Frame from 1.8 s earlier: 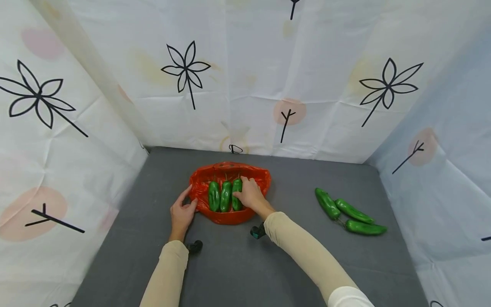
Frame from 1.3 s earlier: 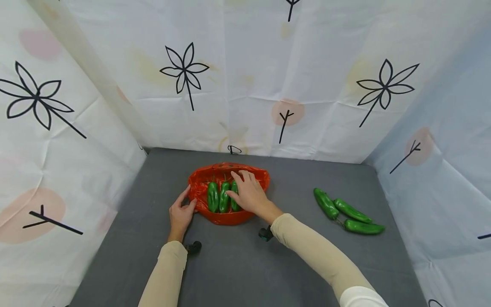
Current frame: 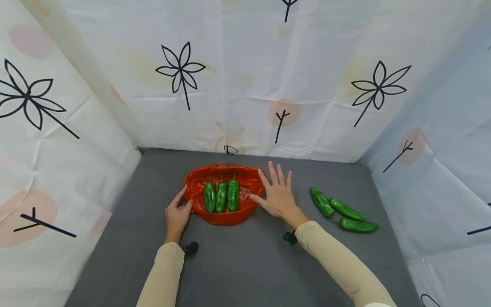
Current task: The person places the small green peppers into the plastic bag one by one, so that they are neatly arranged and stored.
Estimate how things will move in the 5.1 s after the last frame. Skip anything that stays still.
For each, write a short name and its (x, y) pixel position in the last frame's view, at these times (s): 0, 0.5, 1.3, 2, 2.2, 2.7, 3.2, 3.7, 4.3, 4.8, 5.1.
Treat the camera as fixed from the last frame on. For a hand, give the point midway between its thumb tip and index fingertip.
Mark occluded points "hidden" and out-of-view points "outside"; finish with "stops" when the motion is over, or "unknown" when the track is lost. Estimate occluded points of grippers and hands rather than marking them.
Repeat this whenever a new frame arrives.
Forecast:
green pepper: (347, 210) (347, 210) (347, 210) (347, 210) (347, 210) (346, 209) (344, 206) (340, 193) (322, 188) (312, 183) (301, 181)

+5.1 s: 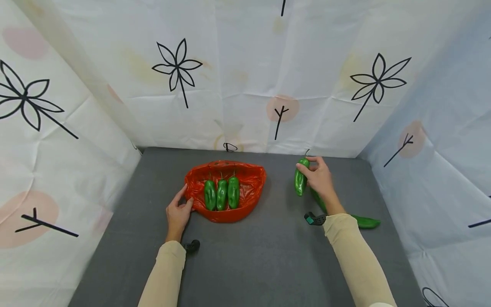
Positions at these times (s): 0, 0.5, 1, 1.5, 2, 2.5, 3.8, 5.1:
green pepper: (301, 177) (282, 177) (267, 177) (250, 178) (236, 183) (223, 187) (214, 193) (215, 193)
right hand: (301, 162) (281, 163) (266, 165) (249, 166) (236, 171) (222, 176) (213, 183) (216, 179)

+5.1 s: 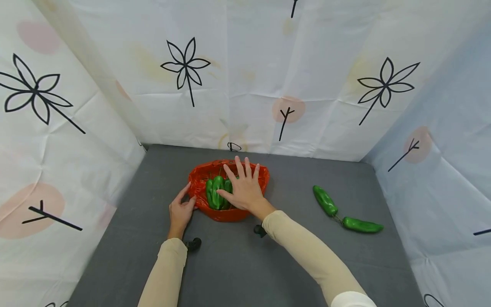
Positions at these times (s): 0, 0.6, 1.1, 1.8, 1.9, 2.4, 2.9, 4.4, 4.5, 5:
green pepper: (325, 200) (325, 200) (325, 200) (325, 200) (325, 200) (325, 200) (325, 200) (325, 200) (325, 200) (334, 189)

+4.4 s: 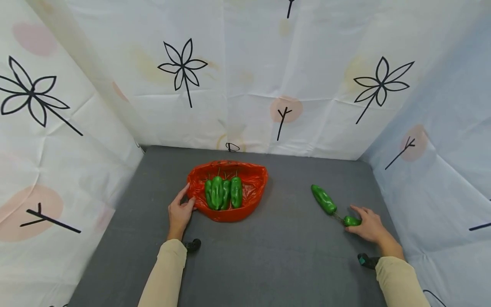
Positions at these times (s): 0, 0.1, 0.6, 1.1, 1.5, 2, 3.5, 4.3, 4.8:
green pepper: (361, 223) (361, 223) (355, 220) (339, 219) (327, 218) (312, 212) (275, 189) (252, 185) (238, 187)
green pepper: (324, 199) (324, 199) (332, 188) (326, 185) stops
right hand: (349, 219) (350, 221) (345, 216) (330, 211) (320, 204) (307, 198) (276, 180) (253, 177) (238, 177)

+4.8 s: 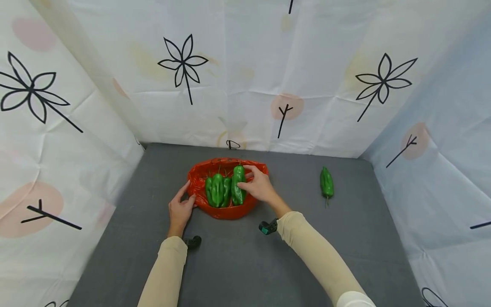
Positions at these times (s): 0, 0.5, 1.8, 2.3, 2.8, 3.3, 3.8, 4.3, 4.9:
green pepper: (239, 184) (230, 185) stops
right hand: (239, 175) (229, 175) stops

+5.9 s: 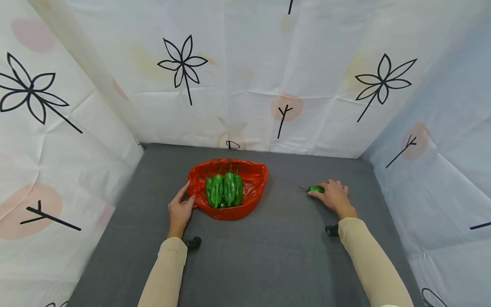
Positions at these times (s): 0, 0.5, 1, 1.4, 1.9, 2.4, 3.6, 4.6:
green pepper: (321, 190) (318, 200) (306, 197) (293, 191) (275, 188) (258, 184) (225, 185) (223, 186)
right hand: (313, 190) (311, 187) (302, 182) (293, 176) (276, 173) (259, 168) (226, 168) (223, 170)

